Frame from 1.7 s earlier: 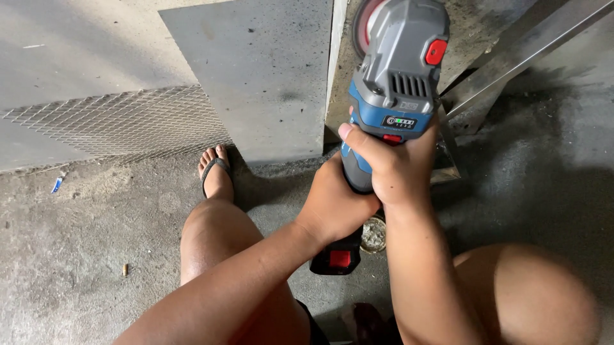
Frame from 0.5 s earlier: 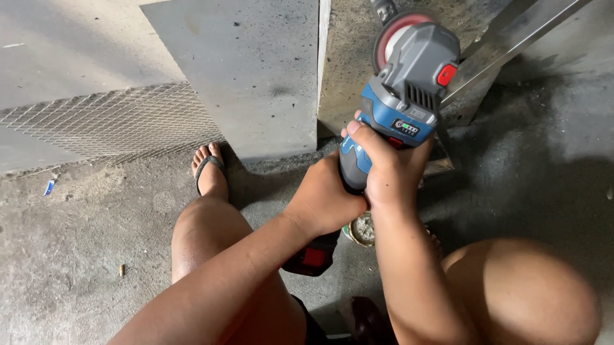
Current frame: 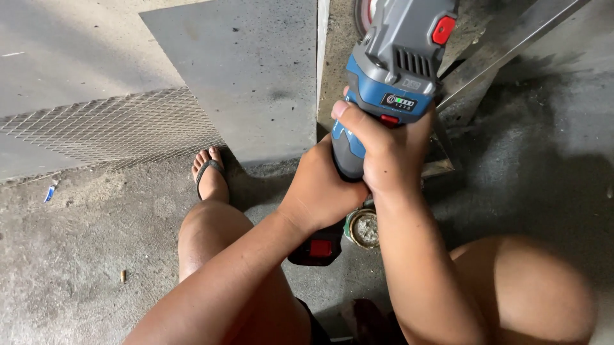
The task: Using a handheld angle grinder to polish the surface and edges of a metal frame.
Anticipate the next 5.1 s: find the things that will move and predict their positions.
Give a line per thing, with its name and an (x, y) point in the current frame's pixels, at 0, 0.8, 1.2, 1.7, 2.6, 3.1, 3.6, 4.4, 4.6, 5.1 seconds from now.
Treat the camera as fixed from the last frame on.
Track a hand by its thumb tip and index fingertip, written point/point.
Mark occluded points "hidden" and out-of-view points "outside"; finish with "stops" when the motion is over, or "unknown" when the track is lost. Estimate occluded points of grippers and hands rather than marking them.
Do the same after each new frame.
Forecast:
blue and grey cordless angle grinder: (380, 110) (375, 110) (371, 113) (386, 134) (396, 139) (391, 138) (396, 135) (392, 139) (387, 138) (383, 138)
left hand: (364, 186)/(357, 159) (365, 187)/(356, 157) (367, 188)/(356, 161) (369, 200)/(355, 177) (373, 204)/(352, 168) (371, 201)/(349, 173) (371, 194)/(350, 162) (368, 199)/(349, 166) (370, 198)/(349, 165) (360, 203)/(349, 168)
right hand: (343, 108)/(365, 79) (341, 111)/(357, 81) (339, 115)/(353, 85) (351, 123)/(381, 107) (367, 124)/(399, 114) (361, 123)/(395, 110) (366, 117)/(403, 104) (364, 122)/(400, 112) (357, 125)/(390, 111) (355, 125)/(386, 114)

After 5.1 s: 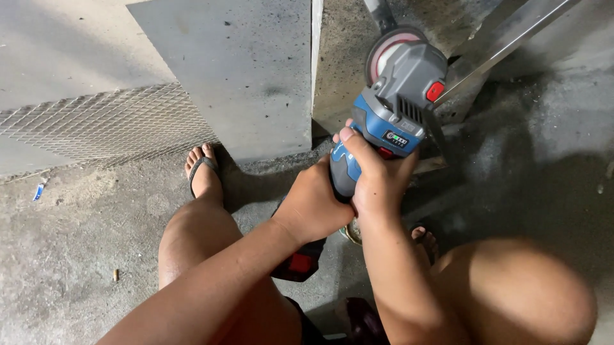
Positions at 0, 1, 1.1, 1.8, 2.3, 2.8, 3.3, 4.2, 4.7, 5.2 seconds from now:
blue and grey cordless angle grinder: (376, 140) (374, 142) (370, 139) (373, 138) (374, 128) (358, 115) (360, 117) (364, 119) (367, 128) (377, 138)
left hand: (353, 206)/(342, 170) (361, 205)/(346, 173) (362, 204)/(345, 175) (365, 205)/(348, 176) (360, 198)/(345, 164) (354, 183)/(343, 156) (355, 186)/(343, 159) (360, 186)/(350, 158) (358, 196)/(347, 172) (359, 203)/(346, 172)
right hand: (347, 128)/(378, 116) (340, 134)/(366, 116) (336, 130)/(364, 111) (340, 130)/(368, 115) (331, 120)/(365, 97) (310, 104)/(343, 78) (313, 111)/(350, 78) (315, 114)/(350, 84) (321, 122)/(352, 96) (338, 132)/(367, 114)

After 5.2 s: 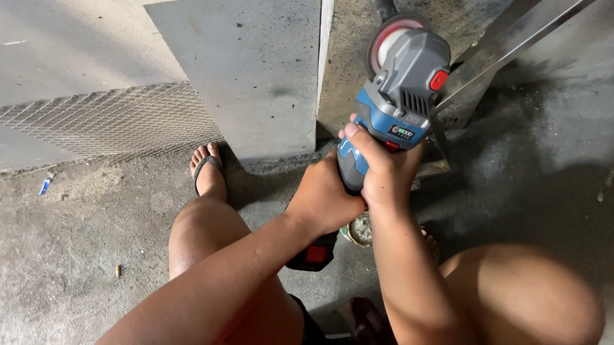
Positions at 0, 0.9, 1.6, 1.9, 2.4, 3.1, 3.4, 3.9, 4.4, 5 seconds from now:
blue and grey cordless angle grinder: (383, 133) (382, 138) (375, 111) (369, 111) (373, 120) (380, 134) (383, 138) (384, 142) (386, 139) (389, 139)
left hand: (365, 197)/(352, 167) (368, 194)/(349, 170) (367, 179)/(352, 153) (363, 186)/(355, 159) (366, 192)/(357, 164) (365, 201)/(352, 174) (366, 203)/(350, 175) (372, 202)/(351, 178) (368, 205)/(349, 181) (371, 204)/(353, 177)
right hand: (346, 125)/(374, 109) (355, 122)/(382, 114) (324, 101)/(362, 78) (335, 108)/(359, 74) (340, 119)/(364, 85) (339, 122)/(370, 106) (346, 126)/(375, 115) (356, 128)/(378, 122) (354, 126)/(377, 118) (352, 125)/(381, 114)

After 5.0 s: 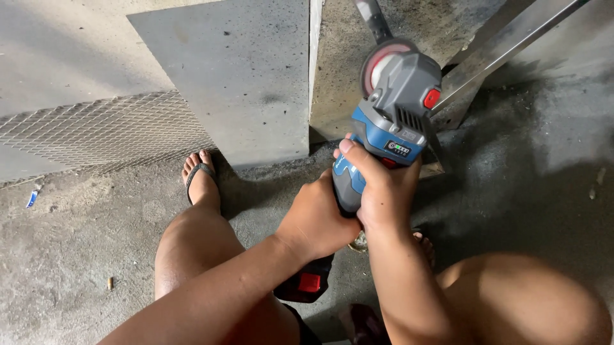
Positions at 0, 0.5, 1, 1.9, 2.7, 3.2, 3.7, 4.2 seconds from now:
blue and grey cordless angle grinder: (379, 150) (378, 144) (371, 137) (363, 141) (378, 154) (383, 145) (370, 121) (358, 127)
left hand: (363, 217)/(344, 188) (359, 215)/(347, 181) (362, 209)/(345, 173) (356, 213)/(345, 185) (361, 223)/(344, 188) (364, 216)/(351, 177) (362, 193)/(346, 156) (351, 198)/(340, 161)
right hand: (341, 138)/(370, 126) (336, 133)/(366, 118) (323, 126)/(358, 106) (330, 142)/(348, 112) (345, 144)/(370, 135) (348, 135)/(380, 123) (321, 112)/(357, 89) (309, 118)/(340, 98)

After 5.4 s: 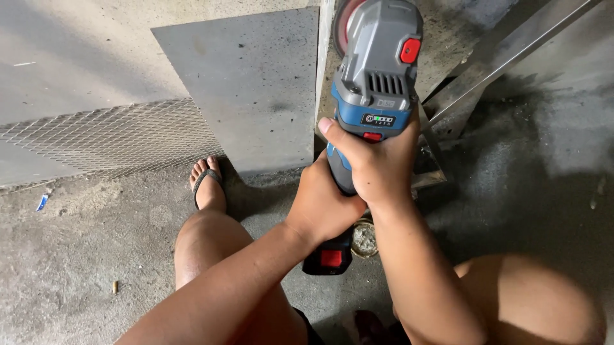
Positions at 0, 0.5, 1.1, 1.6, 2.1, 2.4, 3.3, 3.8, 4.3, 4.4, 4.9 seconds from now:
blue and grey cordless angle grinder: (364, 127) (370, 140) (376, 155) (374, 162) (380, 161) (385, 161) (388, 162) (385, 158) (379, 152) (382, 153) (373, 137)
left hand: (364, 196)/(351, 166) (366, 208)/(354, 179) (362, 220)/(351, 190) (366, 226)/(349, 199) (373, 223)/(355, 191) (369, 222)/(355, 191) (370, 222)/(354, 189) (369, 220)/(355, 186) (370, 214)/(353, 182) (370, 216)/(355, 182) (365, 203)/(352, 172)
right hand: (333, 125)/(352, 93) (333, 134)/(365, 109) (338, 144)/(365, 133) (341, 153)/(362, 145) (347, 148)/(369, 143) (354, 150)/(380, 143) (359, 150)/(382, 144) (351, 147)/(379, 141) (340, 140)/(367, 128) (346, 142)/(373, 132) (331, 128)/(364, 108)

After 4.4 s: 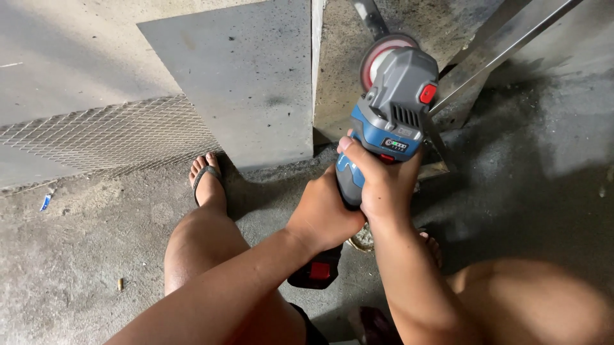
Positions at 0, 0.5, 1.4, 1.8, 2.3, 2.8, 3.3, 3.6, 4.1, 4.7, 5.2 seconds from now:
blue and grey cordless angle grinder: (377, 147) (366, 131) (366, 127) (356, 110) (372, 126) (362, 112) (374, 136) (382, 143) (386, 151) (380, 130) (349, 112)
left hand: (366, 211)/(351, 178) (361, 198)/(347, 167) (358, 200)/(349, 172) (353, 186)/(339, 158) (354, 201)/(347, 168) (351, 188)/(343, 159) (356, 205)/(347, 171) (365, 208)/(348, 178) (369, 212)/(346, 184) (361, 196)/(342, 169) (344, 184)/(330, 162)
right hand: (338, 137)/(366, 125) (322, 123)/(355, 100) (335, 126)/(352, 101) (322, 108)/(349, 67) (341, 124)/(359, 95) (328, 110)/(352, 77) (335, 131)/(365, 108) (343, 132)/(374, 119) (359, 139)/(385, 127) (339, 116)/(368, 105) (297, 102)/(339, 70)

